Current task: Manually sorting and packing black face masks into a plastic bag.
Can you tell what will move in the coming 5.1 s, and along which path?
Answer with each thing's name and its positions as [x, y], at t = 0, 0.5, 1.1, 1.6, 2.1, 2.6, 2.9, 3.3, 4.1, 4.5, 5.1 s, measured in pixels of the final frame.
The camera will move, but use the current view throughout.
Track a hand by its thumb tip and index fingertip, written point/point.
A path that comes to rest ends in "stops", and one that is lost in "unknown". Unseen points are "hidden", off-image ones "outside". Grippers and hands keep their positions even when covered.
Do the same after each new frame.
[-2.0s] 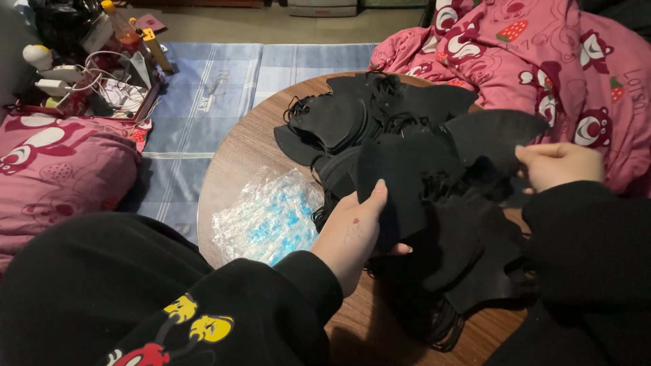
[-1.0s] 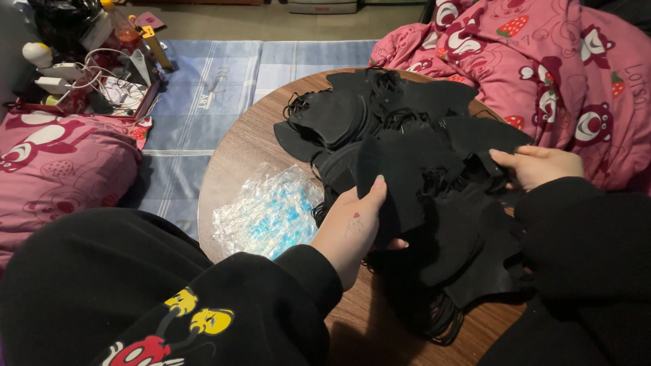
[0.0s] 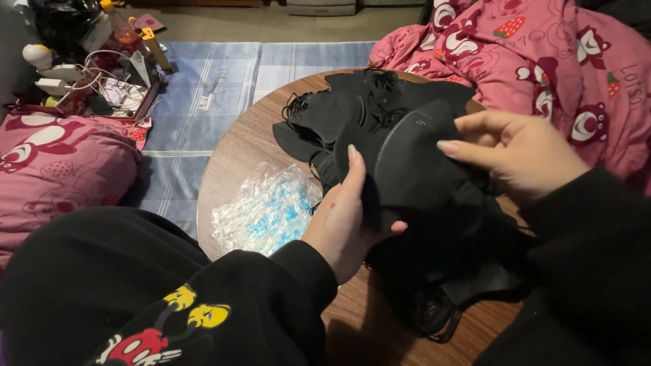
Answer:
stack of black face masks: [372, 178] [401, 185] [401, 184] [402, 189] [395, 178] [390, 179] [390, 177] [393, 178] [388, 192] [369, 190] [391, 188]
black face mask: [419, 158] [407, 178] hidden hidden hidden hidden hidden hidden hidden hidden hidden
black face mask: hidden hidden hidden hidden hidden [479, 142] [479, 144] [485, 125] [447, 153] [415, 172] [409, 178]
left hand: [350, 146]/[407, 172] [390, 165]/[419, 189] [392, 168]/[414, 199] [397, 187]/[405, 215] [371, 161]/[384, 197] [366, 167]/[393, 193] [367, 167]/[392, 189] [370, 170]/[394, 195] [364, 168]/[402, 186] [340, 156]/[399, 168] [368, 155]/[414, 186]
right hand: [453, 148]/[452, 132] [421, 164]/[405, 136] [417, 165]/[403, 141] [408, 176]/[393, 129] [440, 183]/[424, 141] [499, 144]/[513, 164] [503, 136]/[517, 154] [519, 134]/[538, 130] [483, 130]/[465, 122] [456, 157]/[435, 148] [431, 161]/[425, 141]

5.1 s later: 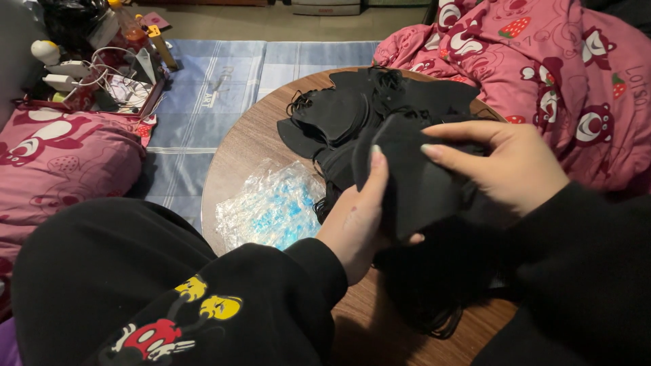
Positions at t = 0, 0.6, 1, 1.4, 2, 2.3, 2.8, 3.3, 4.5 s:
stack of black face masks: [397, 183] [410, 187] [418, 203] [418, 199] [400, 174] [404, 179] [408, 183] [410, 185] [396, 183]
black face mask: hidden hidden hidden [478, 137] [474, 141] [473, 138] [477, 133] [485, 104] [411, 164]
left hand: [375, 150]/[420, 181] [395, 165]/[421, 195] [412, 195]/[414, 219] [410, 189]/[406, 226] [373, 158]/[402, 188] [381, 163]/[401, 190] [386, 168]/[406, 198] [387, 171]/[405, 193] [383, 153]/[419, 177]
right hand: [436, 157]/[431, 137] [427, 167]/[419, 151] [409, 188]/[395, 138] [418, 183]/[400, 137] [492, 133]/[495, 150] [495, 139]/[502, 150] [508, 136]/[517, 132] [525, 101]/[534, 100] [438, 155]/[432, 130]

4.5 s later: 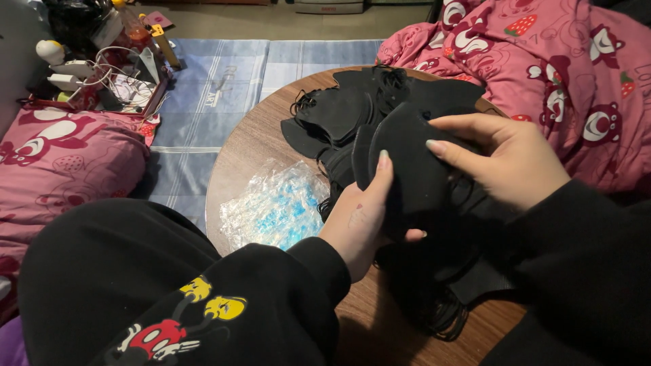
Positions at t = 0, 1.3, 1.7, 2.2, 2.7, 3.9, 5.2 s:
stack of black face masks: [397, 181] [407, 199] [405, 182] [395, 173] [408, 175] [413, 179] [389, 179]
black face mask: hidden [466, 127] [466, 127] [467, 129] [467, 130] [481, 111] [411, 165]
left hand: [384, 151]/[420, 175] [407, 198]/[407, 223] [393, 168]/[398, 209] [374, 157]/[393, 184] [391, 168]/[406, 198] [396, 171]/[409, 206] [363, 144]/[414, 179]
right hand: [439, 154]/[433, 129] [404, 188]/[385, 169] [430, 183]/[420, 139] [458, 143]/[457, 126] [478, 150]/[503, 140] [539, 96]/[563, 102] [430, 148]/[424, 131]

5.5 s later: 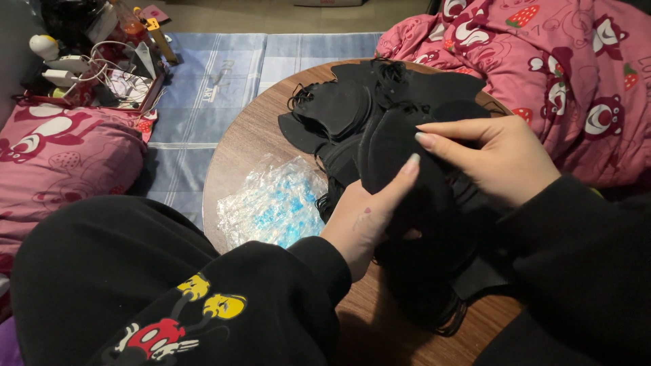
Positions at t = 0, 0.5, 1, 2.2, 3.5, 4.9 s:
stack of black face masks: [405, 175] [409, 179] [404, 186] [401, 180] [385, 175] [375, 169]
black face mask: hidden [463, 120] [463, 120] [463, 120] [473, 125] [463, 90]
left hand: [412, 162]/[422, 176] [405, 165]/[420, 190] [408, 189]/[408, 210] [392, 198]/[392, 199] [350, 144]/[389, 177] [341, 137]/[389, 168]
right hand: [430, 145]/[425, 130] [425, 156]/[416, 141] [400, 175]/[385, 153] [385, 187]/[387, 141] [489, 123]/[494, 127] [513, 79]/[515, 67]

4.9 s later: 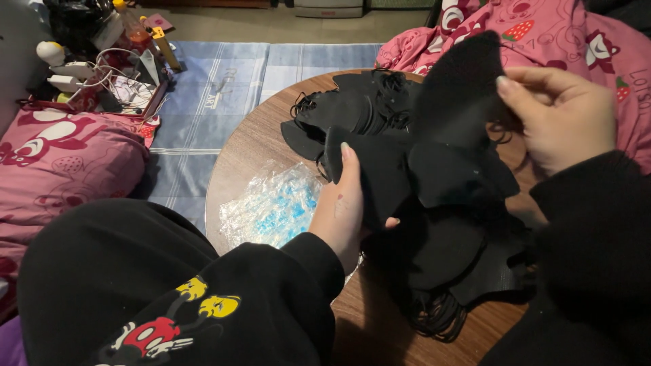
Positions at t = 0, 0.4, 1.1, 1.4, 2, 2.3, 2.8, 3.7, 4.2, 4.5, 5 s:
stack of black face masks: [374, 175] [386, 176] [408, 181] [407, 181] [399, 186] [394, 174] [369, 162] [378, 167] [384, 165] stops
black face mask: [460, 100] [413, 153] [408, 176] hidden hidden hidden hidden hidden hidden hidden hidden
left hand: [341, 143]/[388, 173] [375, 145]/[415, 179] [399, 167]/[413, 186] [393, 175]/[404, 191] [396, 188]/[398, 210] [393, 161]/[397, 200] [348, 137]/[367, 169] [381, 156]/[382, 179] [384, 168]/[374, 177] [378, 187]/[376, 180] [375, 186]/[373, 177]
right hand: [507, 89]/[509, 78] [436, 139]/[431, 127] [422, 158]/[412, 150] [418, 155]/[409, 137] [392, 179]/[376, 151] [410, 178]/[399, 131] [438, 163]/[435, 142] [443, 162]/[452, 146] [444, 159]/[445, 148] stops

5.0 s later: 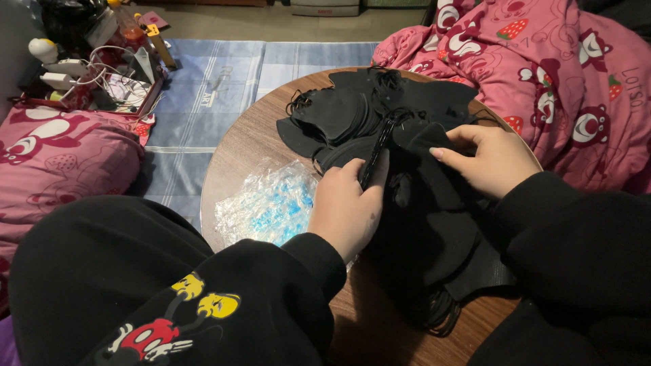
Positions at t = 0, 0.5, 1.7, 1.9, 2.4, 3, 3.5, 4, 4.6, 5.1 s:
stack of black face masks: [380, 161] [386, 163] [403, 177] [400, 189] [393, 170] [364, 157] [356, 155] [339, 149] [337, 147] [354, 148]
black face mask: [444, 166] [476, 108] [408, 175] hidden hidden hidden hidden hidden hidden hidden
small bunch of black face masks: hidden hidden hidden hidden hidden [432, 147] [428, 136] [467, 136] [428, 178] [428, 178]
left hand: [372, 181]/[369, 172] [387, 157]/[383, 189] [400, 173]/[407, 202] [402, 189]/[403, 211] [388, 158]/[395, 195] [348, 128]/[360, 165] [340, 125]/[351, 159] [312, 126]/[344, 151] [314, 123]/[343, 147] [350, 132]/[358, 175]
right hand: [442, 158]/[442, 145] [516, 81]/[519, 82] [405, 151]/[400, 114] [394, 171]/[375, 139] [411, 167]/[402, 114] [436, 162]/[457, 156] [441, 135]/[454, 140] [489, 114]/[469, 86] [457, 161]/[472, 133] [451, 197]/[467, 170]

